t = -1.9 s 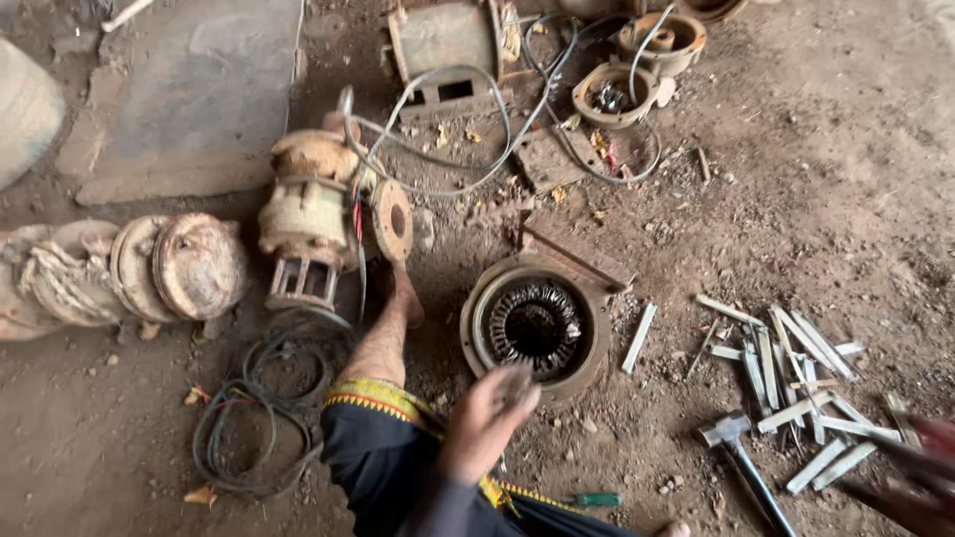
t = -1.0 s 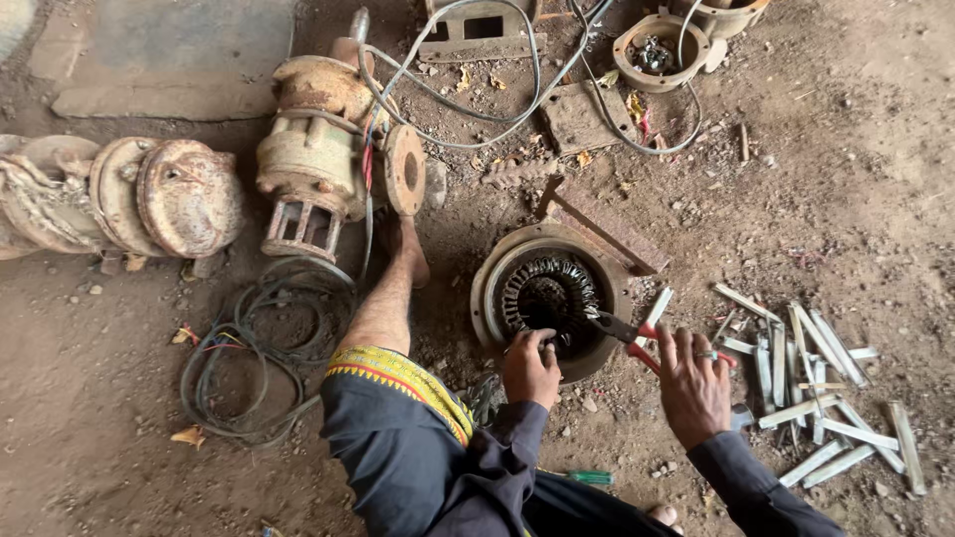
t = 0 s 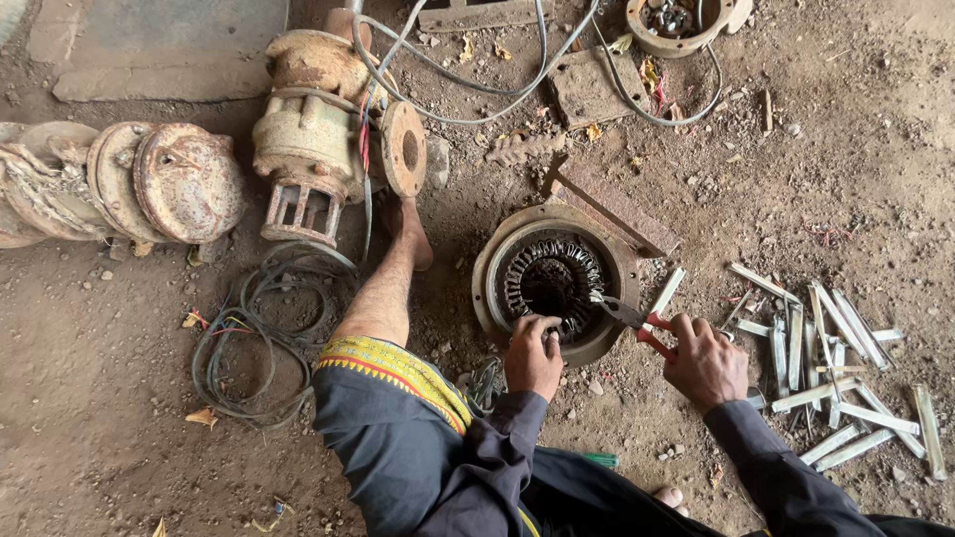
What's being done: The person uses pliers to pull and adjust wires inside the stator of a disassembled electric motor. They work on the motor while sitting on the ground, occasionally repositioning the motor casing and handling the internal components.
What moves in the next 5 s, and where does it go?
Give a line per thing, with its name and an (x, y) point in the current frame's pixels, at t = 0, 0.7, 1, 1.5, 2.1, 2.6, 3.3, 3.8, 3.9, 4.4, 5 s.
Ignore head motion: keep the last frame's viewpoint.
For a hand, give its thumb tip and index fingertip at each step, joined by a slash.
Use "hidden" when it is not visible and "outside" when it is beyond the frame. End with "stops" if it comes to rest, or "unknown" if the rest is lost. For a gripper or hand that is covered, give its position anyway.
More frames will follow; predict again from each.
left hand: (554, 336)/(556, 325) (553, 332)/(554, 319) (559, 337)/(560, 324) (571, 337)/(568, 323) (573, 338)/(570, 327) (574, 340)/(570, 327) (571, 342)/(567, 330) (569, 341)/(567, 328) (569, 338)/(567, 326) (576, 342)/(571, 330) (577, 343)/(572, 331)
right hand: (663, 340)/(679, 332) (640, 340)/(648, 321) (641, 337)/(662, 313) (671, 337)/(711, 297) (699, 338)/(711, 318) (693, 330)/(700, 307) (660, 334)/(690, 333) (641, 345)/(653, 317) (637, 346)/(650, 317) (702, 335)/(686, 280) (698, 327)/(689, 295)

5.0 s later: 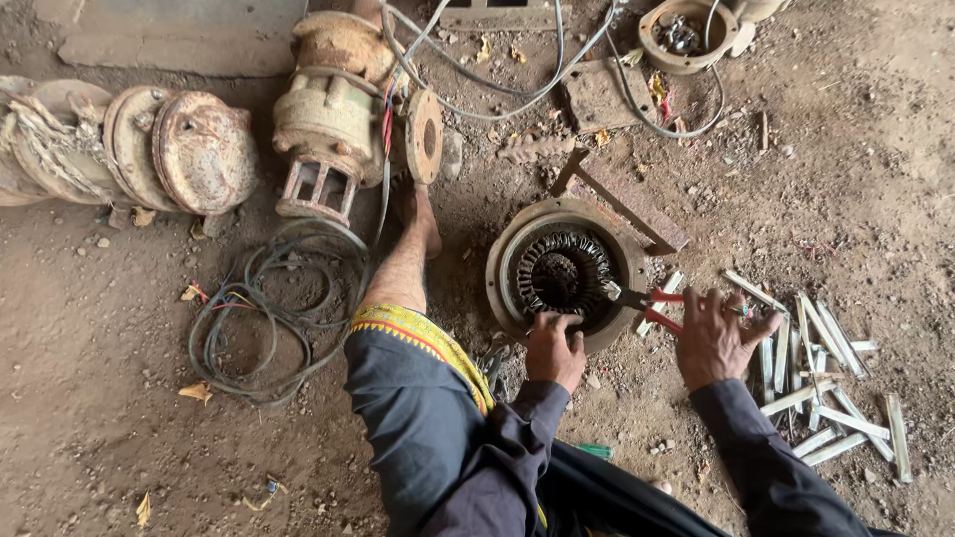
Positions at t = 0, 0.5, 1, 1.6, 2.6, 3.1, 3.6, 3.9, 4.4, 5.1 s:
red-handled pliers: (651, 306) (648, 310) (645, 322) (648, 320) (663, 326) (702, 328) (684, 323) (663, 308) hidden hidden
left hand: (580, 336)/(575, 325) (577, 335)/(573, 325) (574, 343)/(571, 332) (577, 339)/(575, 323) (637, 367)/(635, 361) (636, 332)/(615, 286) (634, 345)/(619, 296) (648, 355)/(637, 310) (486, 354)/(489, 337) (440, 159)/(439, 164)
right hand: (696, 326)/(689, 296) (662, 329)/(697, 313) (664, 325)/(679, 324) (650, 328)/(669, 312) (689, 351)/(689, 327) (708, 356)/(716, 335) (695, 350)/(702, 324) (706, 328)/(704, 310) (838, 420)/(812, 409) (772, 462)/(745, 446)

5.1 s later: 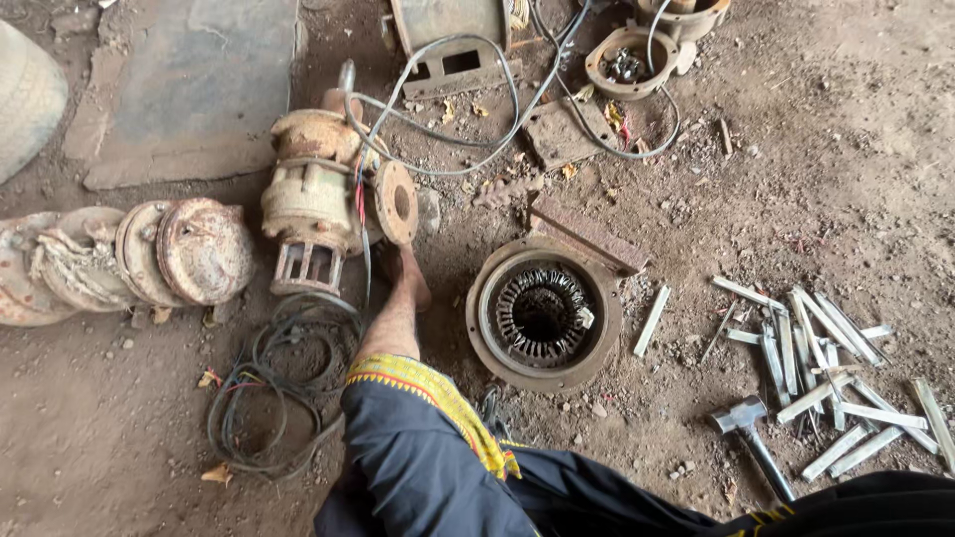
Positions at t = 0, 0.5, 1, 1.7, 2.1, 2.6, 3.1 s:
red-handled pliers: hidden hidden hidden (680, 352) (648, 322) stops
round motor casing with stator: (542, 313) (542, 313) (542, 313) (550, 310) (548, 311) (553, 311) (561, 310)
left hand: (404, 222)/(407, 226) (356, 310)/(368, 303) (575, 336)/(559, 308) (632, 360)/(602, 316) (629, 362)/(593, 318) (645, 370)/(611, 323) (664, 379)/(631, 332)
right hand: (784, 471)/(758, 458) (772, 473)/(749, 463) (829, 435)/(809, 430) (702, 393)/(692, 355) (687, 355)/(662, 325) (696, 353)/(668, 323) (697, 347)/(672, 324)

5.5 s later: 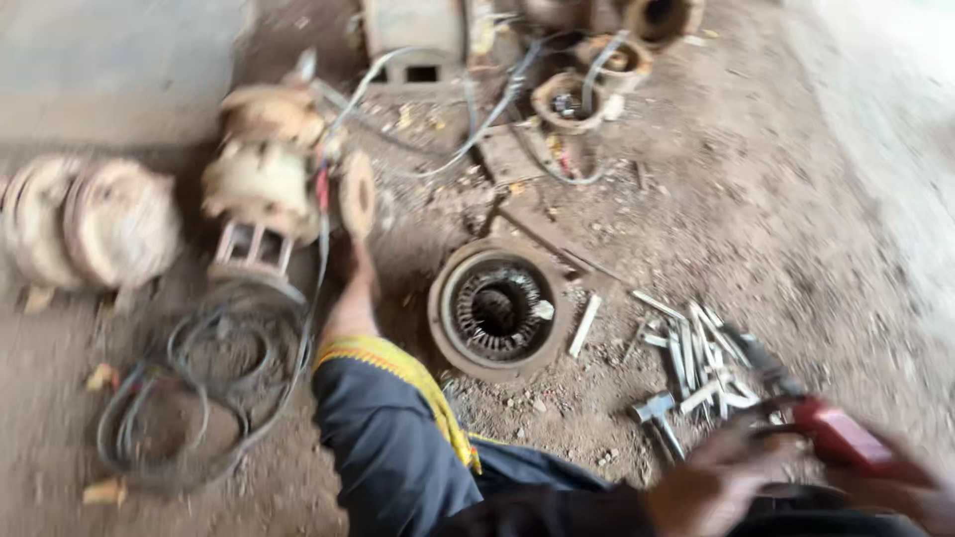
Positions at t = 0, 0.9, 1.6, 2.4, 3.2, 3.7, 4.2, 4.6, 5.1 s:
red-handled pliers: (813, 415) (589, 484) (576, 451) (590, 373) (576, 332) (579, 332) (579, 335) (582, 336) (663, 336)
off-white insulation strip: (543, 309) (543, 309) (535, 314) (538, 309) (542, 307) (543, 311) (547, 310) (550, 312) (630, 285)
left hand: (630, 357)/(633, 333) (655, 323)/(630, 318) (533, 315)/(535, 299) (531, 312)/(534, 288) (482, 329)/(480, 319) stops
right hand: (810, 462)/(742, 414) (591, 523)/(570, 511) (580, 478)/(578, 481) (599, 397)/(593, 373) (599, 346)/(596, 323) (613, 348)/(608, 326) (612, 351)/(605, 336) (621, 352)/(620, 342) (671, 379)/(667, 358)

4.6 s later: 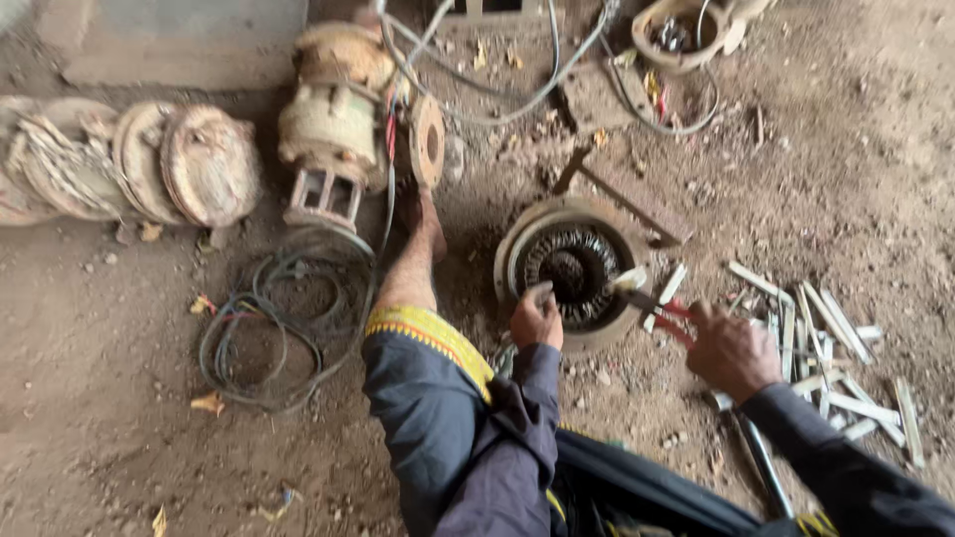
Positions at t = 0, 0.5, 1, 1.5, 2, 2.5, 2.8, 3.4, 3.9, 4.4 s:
red-handled pliers: (661, 312) (763, 323) (788, 388) (809, 400) (701, 412) (667, 421) (659, 429) (659, 414) (642, 411) (656, 397)
off-white insulation strip: (627, 280) (727, 259) (785, 338) (831, 364) (822, 358) stops
left hand: (552, 291)/(550, 278) (552, 292)/(552, 278) (543, 296)/(541, 284) (544, 297)/(542, 284) (559, 304)/(557, 291) (561, 298)/(551, 274) (537, 287)/(512, 264) (527, 288)/(505, 265) (523, 291)/(501, 263) (527, 302)/(504, 264)
right hand: (706, 334)/(706, 322) (766, 373)/(764, 348) (772, 404)/(761, 395) (808, 405)/(793, 394) (701, 431)/(699, 423) (664, 453)/(655, 433) (652, 465)/(641, 438) (643, 437)/(644, 405) (636, 443)/(639, 412) (649, 430)/(651, 395)

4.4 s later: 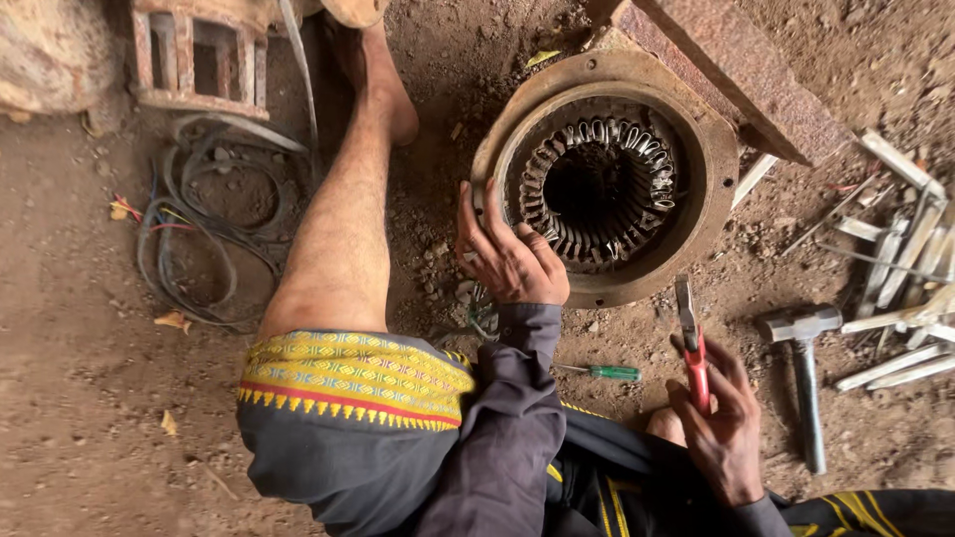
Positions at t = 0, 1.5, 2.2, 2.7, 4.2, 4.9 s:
red-handled pliers: (692, 348) (745, 251) (766, 258) (777, 346) (752, 377) (757, 385)
left hand: (525, 231)/(487, 180) (533, 221)/(494, 175) (361, 56)/(308, 2) (386, 74)/(332, 25) (442, 99)/(377, 97) (466, 119)/(415, 121)
right hand: (675, 387)/(686, 345) (749, 257)/(770, 245) (763, 305)/(803, 276) (746, 364)/(773, 361) (730, 354)/(754, 336) (577, 377)/(584, 329)

